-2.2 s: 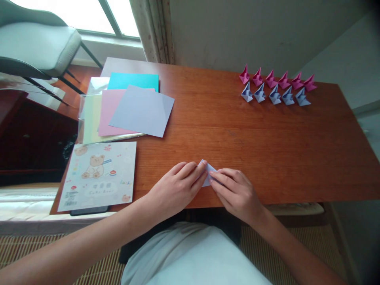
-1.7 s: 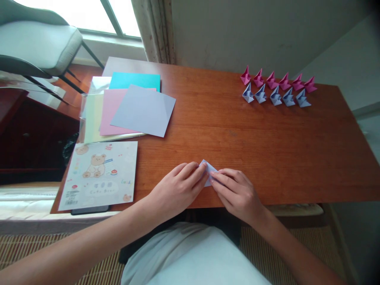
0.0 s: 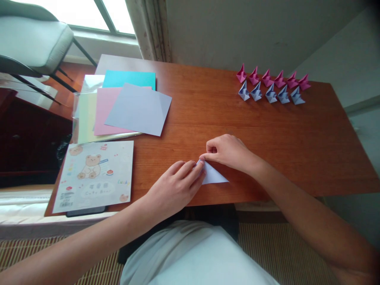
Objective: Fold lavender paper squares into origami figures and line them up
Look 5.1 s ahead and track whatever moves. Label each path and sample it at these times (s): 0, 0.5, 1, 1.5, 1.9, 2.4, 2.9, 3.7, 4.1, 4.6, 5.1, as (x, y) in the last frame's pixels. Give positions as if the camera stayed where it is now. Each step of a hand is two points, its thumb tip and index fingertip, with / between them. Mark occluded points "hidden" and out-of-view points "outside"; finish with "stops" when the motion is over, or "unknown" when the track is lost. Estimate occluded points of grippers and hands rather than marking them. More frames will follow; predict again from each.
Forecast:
left hand: (196, 183)/(205, 173) (196, 184)/(204, 173) (195, 183)/(205, 173) (195, 184)/(205, 172) (196, 184)/(205, 172) (195, 184)/(205, 172) (199, 186)/(204, 177) (201, 193)/(206, 178) stops
right hand: (202, 155)/(210, 157) (203, 155)/(211, 157) (211, 176)/(210, 166) (213, 183)/(209, 168) (212, 183)/(210, 169) (212, 183)/(210, 170) (212, 183)/(210, 169) (212, 184)/(209, 170) (207, 157)/(212, 162) (203, 157)/(214, 157) (219, 169)/(227, 169)

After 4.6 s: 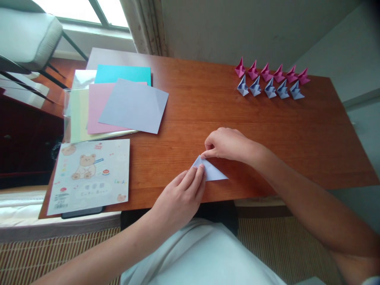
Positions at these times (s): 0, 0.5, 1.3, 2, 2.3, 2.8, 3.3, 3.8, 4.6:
folded lavender origami paper: (206, 170) (205, 169) (205, 169) (205, 168) (201, 171) (198, 175) (203, 172) (203, 172) (206, 168)
left hand: (197, 189)/(204, 174) (197, 189)/(204, 174) (205, 196)/(204, 174) (215, 196)/(208, 170) (207, 210)/(202, 184) (189, 214)/(198, 202) (200, 186)/(206, 165) (199, 179)/(207, 165) (204, 179)/(206, 159)
right hand: (201, 155)/(212, 155) (217, 166)/(225, 166) (215, 164)/(222, 170) (199, 156)/(207, 159) (198, 156)/(207, 159) (198, 157)/(207, 161) (220, 172)/(219, 164) (214, 179)/(205, 169) (213, 173)/(222, 146)

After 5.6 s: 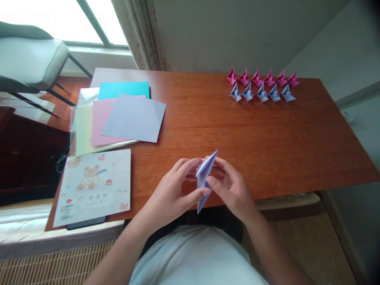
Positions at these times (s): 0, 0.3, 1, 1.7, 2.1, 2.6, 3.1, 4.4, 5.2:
folded lavender origami paper: (204, 177) (204, 176) (207, 172) (216, 183) (210, 184) (209, 184) (204, 185) (210, 198) (209, 190)
left hand: (209, 189)/(208, 162) (207, 188)/(208, 162) (204, 187)/(206, 162) (212, 195)/(216, 166) (199, 180)/(207, 165) (197, 179)/(208, 166) (196, 175)/(203, 164) (212, 194)/(211, 181) (214, 193)/(211, 179)
right hand: (208, 179)/(206, 160) (210, 177)/(208, 160) (210, 180)/(206, 161) (210, 177)/(209, 159) (212, 176)/(207, 163) (212, 174)/(206, 163) (211, 177)/(204, 170) (213, 185)/(202, 173) (213, 185)/(207, 167)

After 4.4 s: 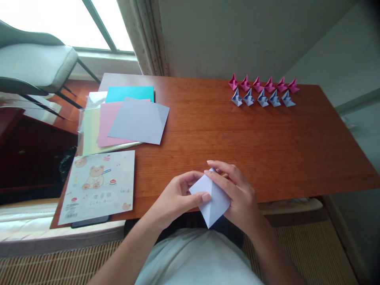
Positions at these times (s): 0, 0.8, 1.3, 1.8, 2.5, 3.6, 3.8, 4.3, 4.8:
folded lavender origami paper: (211, 199) (210, 192) (207, 180) (208, 183) stops
left hand: (213, 195)/(212, 182) (215, 194)/(212, 180) (209, 185)/(204, 177) (206, 188)/(201, 181) (205, 190)/(204, 187) (204, 188)/(208, 184) (204, 187)/(208, 185) (203, 185)/(211, 182) (205, 187)/(213, 187)
right hand: (214, 187)/(204, 175) (214, 187)/(208, 168) (232, 189)/(225, 174) (221, 192)/(220, 181) (219, 194)/(218, 187) (215, 186)/(214, 187) (215, 186)/(212, 185) (214, 181)/(210, 182) (215, 180)/(212, 184)

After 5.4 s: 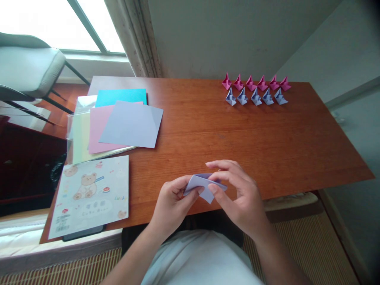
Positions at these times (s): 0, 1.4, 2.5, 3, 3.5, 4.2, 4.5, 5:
folded lavender origami paper: (205, 187) (203, 184) (207, 183) (209, 186) (210, 195) (204, 187) (207, 189) (208, 190)
left hand: (203, 189)/(206, 189) (204, 186)/(205, 183) (199, 182)/(203, 179) (201, 185)/(206, 184) (208, 192)/(207, 195) (200, 188)/(202, 189) (203, 189)/(205, 192) (205, 189)/(208, 194)
right hand: (212, 185)/(209, 184) (218, 175)/(214, 179) (216, 173)/(214, 174) (212, 173)/(209, 171) (206, 183)/(204, 186) (216, 184)/(215, 184) (211, 183)/(210, 186) (209, 182)/(208, 188)

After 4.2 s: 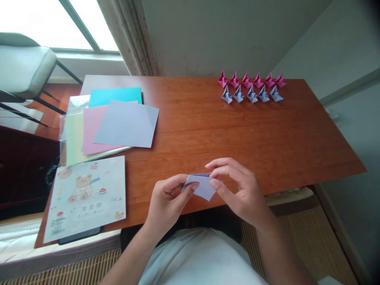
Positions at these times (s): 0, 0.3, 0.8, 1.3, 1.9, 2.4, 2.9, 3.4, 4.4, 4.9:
folded lavender origami paper: (201, 185) (204, 187) (205, 188) (201, 184) (199, 179) (200, 182) (199, 179) (201, 185) (211, 186) (209, 186)
left hand: (197, 186)/(199, 187) (200, 188)/(202, 190) (203, 187)/(205, 192) (197, 185)/(200, 186) (193, 181)/(195, 182) (196, 184)/(198, 186) (190, 180)/(193, 181) (199, 183)/(200, 185) (201, 182)/(199, 186) (200, 179)/(197, 182)
right hand: (213, 182)/(212, 182) (208, 181)/(207, 185) (206, 180)/(204, 187) (212, 176)/(209, 181) (214, 172)/(212, 174) (210, 176)/(207, 177) (223, 172)/(222, 175) (207, 172)/(207, 178) (217, 170)/(217, 176) (210, 165)/(208, 168)

